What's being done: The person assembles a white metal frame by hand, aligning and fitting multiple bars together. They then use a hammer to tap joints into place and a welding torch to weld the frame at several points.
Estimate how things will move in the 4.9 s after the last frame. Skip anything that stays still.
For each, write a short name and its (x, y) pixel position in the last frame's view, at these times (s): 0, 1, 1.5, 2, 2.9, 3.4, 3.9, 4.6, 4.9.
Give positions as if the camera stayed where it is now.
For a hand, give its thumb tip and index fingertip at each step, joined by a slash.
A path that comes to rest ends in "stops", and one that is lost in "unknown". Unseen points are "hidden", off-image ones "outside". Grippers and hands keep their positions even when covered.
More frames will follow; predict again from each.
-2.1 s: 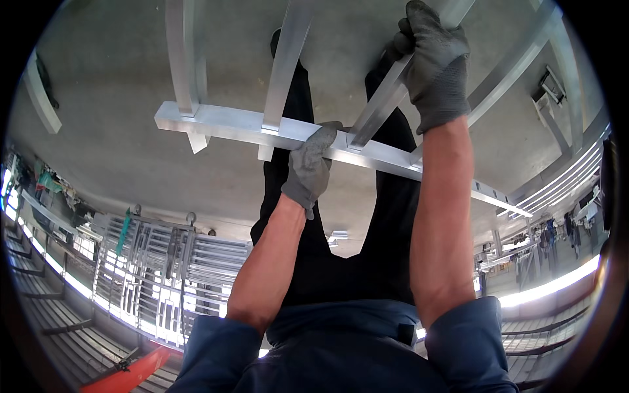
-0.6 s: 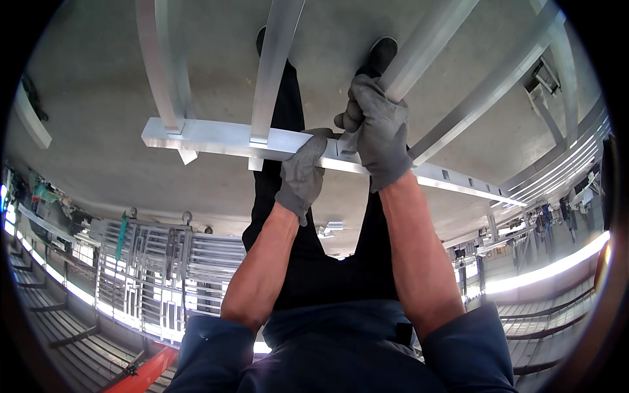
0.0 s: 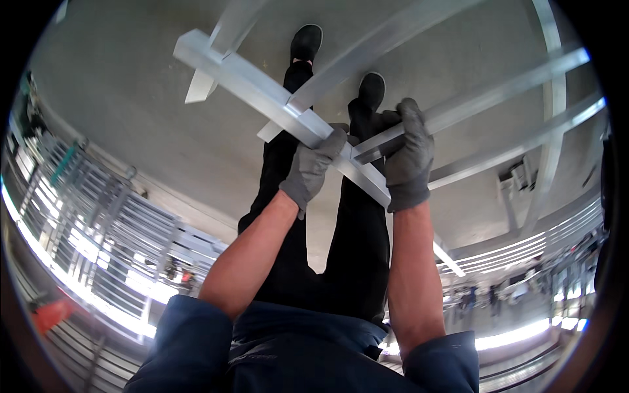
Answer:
white metal frame of parallel bars: (374, 142) outside (518, 23) (531, 83) (518, 86) (541, 300) stops
slotted metal crossbar: (364, 177) (459, 119) (438, 141) (441, 176) (426, 187) (434, 276) stops
left hand: (339, 136)/(345, 132) (421, 156)/(419, 146) (396, 186)/(410, 163) (415, 216)/(416, 197) (423, 213)/(422, 205) (342, 214)/(342, 200) (254, 234)/(253, 229) (238, 230)/(236, 222) (258, 237)/(257, 233)
right hand: (409, 108)/(397, 109) (443, 82)/(434, 83) (411, 124)/(405, 121) (502, 142)/(484, 137) (447, 163)/(433, 160) (422, 260)/(418, 254) (410, 269)/(404, 261) (352, 277)/(346, 274) (368, 281)/(365, 274)

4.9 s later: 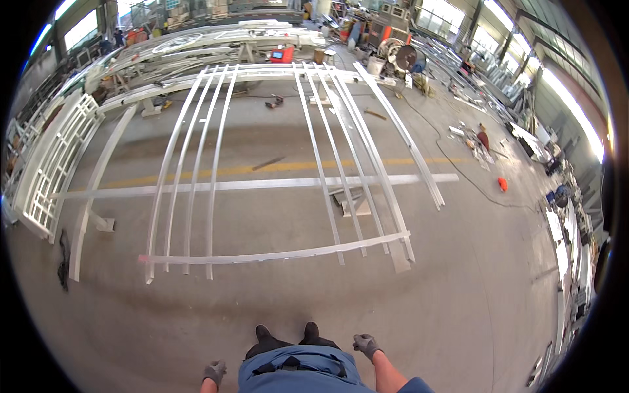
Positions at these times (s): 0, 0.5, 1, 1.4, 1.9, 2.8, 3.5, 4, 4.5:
left hand: (221, 360)/(224, 365) (241, 359)/(240, 359) (204, 334)/(203, 335) (228, 329)/(225, 330) (254, 348)/(252, 351) (242, 354)/(236, 358) (233, 257)/(228, 259) (219, 196)/(216, 202) (214, 232)/(212, 240)
right hand: (354, 335)/(356, 339) (376, 328)/(376, 332) (350, 354)/(350, 358) (357, 335)/(357, 338) (377, 292)/(378, 295) (387, 298)/(385, 301) (350, 304)/(350, 309) (319, 181)/(323, 187) (306, 227)/(307, 232)

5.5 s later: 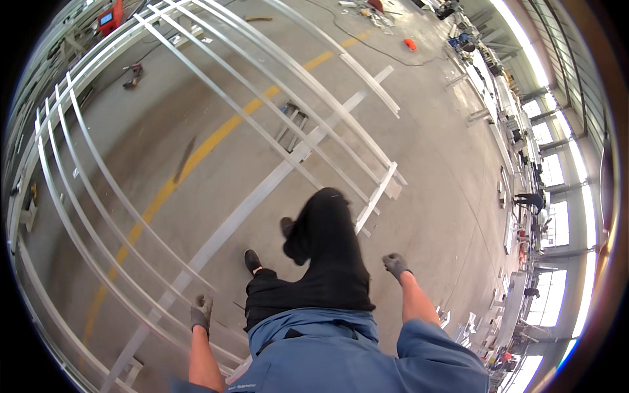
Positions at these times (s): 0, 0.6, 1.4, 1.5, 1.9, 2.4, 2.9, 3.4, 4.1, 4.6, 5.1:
long metal support beam: (231, 224) (232, 224) (245, 227) (245, 225) (244, 231) (249, 235) (214, 261) stops
left hand: (210, 299)/(202, 296) (231, 269)/(210, 252) (227, 259)/(211, 239) (229, 259)/(210, 237) (226, 263)/(215, 248) (232, 265)/(218, 250) (253, 295)/(238, 295) (260, 328)/(253, 331) (240, 308)/(238, 312) (165, 216)/(162, 229) (130, 192)/(127, 208)
right hand: (383, 257)/(386, 259) (262, 213)/(252, 199) (261, 209)/(252, 203) (256, 206)/(247, 200) (262, 210)/(255, 207) (270, 217)/(258, 209) (304, 227)/(307, 222) (312, 200)/(313, 196) (278, 178)/(280, 177) (223, 123)/(227, 126) (220, 81)/(222, 84)

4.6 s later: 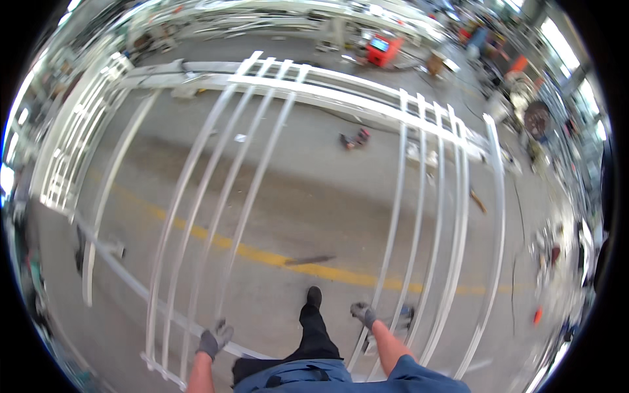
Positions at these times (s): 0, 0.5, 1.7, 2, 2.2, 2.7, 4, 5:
white metal frame of parallel bars: (319, 221) (319, 221) (335, 179) (335, 182) (329, 186) (323, 202) (288, 183) (244, 133)
thick white metal side bar: (174, 201) (174, 201) (174, 201) (174, 201) (174, 201) (174, 201) (174, 201) (202, 134)
left hand: (230, 332)/(221, 324) (229, 286)/(217, 280) (241, 187)/(239, 189) (240, 194)/(239, 196) (239, 199)/(238, 200) (230, 215)/(229, 220) (255, 202)/(244, 204) (202, 163)/(194, 157)
right hand: (348, 308)/(348, 310) (387, 279)/(387, 279) (384, 223)/(384, 233) (382, 240)/(381, 249) (377, 247)/(376, 256) (365, 258)/(364, 264) (396, 255)/(404, 257) (243, 108)/(245, 93)

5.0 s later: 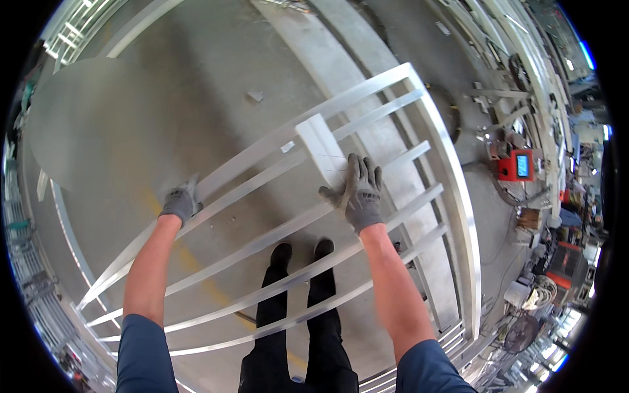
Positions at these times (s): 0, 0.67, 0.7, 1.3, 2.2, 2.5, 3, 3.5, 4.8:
white metal frame of parallel bars: (285, 280) (213, 334) (212, 318) (171, 349) (164, 340) (165, 339) (178, 332) (200, 344) (200, 344)
thick white metal side bar: (216, 180) (160, 235) (162, 215) (191, 162) (191, 162) (110, 260) (101, 251) (92, 271) (96, 315)
slotted metal crossbar: (103, 344) (103, 344) (103, 344) (103, 344) (103, 344) (103, 344) (103, 344) (103, 344) (154, 377)
left hand: (201, 206)/(194, 176) (216, 179)/(200, 163) (224, 177)/(204, 158) (209, 349)/(197, 348) (139, 345)/(149, 347) (139, 342)/(143, 342) (145, 339)/(150, 339) (149, 349)/(152, 347) outside
right hand: (326, 189)/(355, 156) (354, 174)/(372, 159) (363, 170)/(381, 157) (296, 170)/(301, 141) (109, 268)/(115, 262) (112, 255)/(118, 248) (103, 248)/(108, 242) (98, 274)/(92, 266) (148, 367)/(143, 367)

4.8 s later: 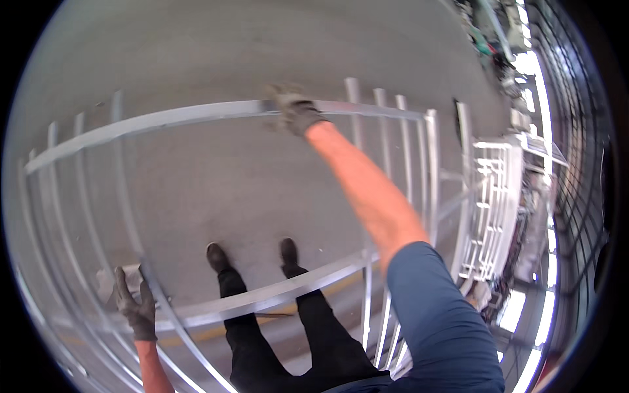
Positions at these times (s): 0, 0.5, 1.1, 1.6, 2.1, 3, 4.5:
slotted metal crossbar: (231, 108) (244, 111) (240, 138) (238, 161) (220, 191) (206, 201) hidden
left hand: (139, 287)/(119, 269) (129, 184)/(123, 146) (132, 163)/(134, 144) (139, 183)/(139, 167) (155, 211)/(154, 203) (206, 248)/(193, 219) outside
right hand: (268, 121)/(269, 89) (254, 113)/(255, 114) (252, 139)/(248, 134) (254, 160)/(252, 154) (266, 191)/(270, 184) (296, 203)/(292, 177) outside

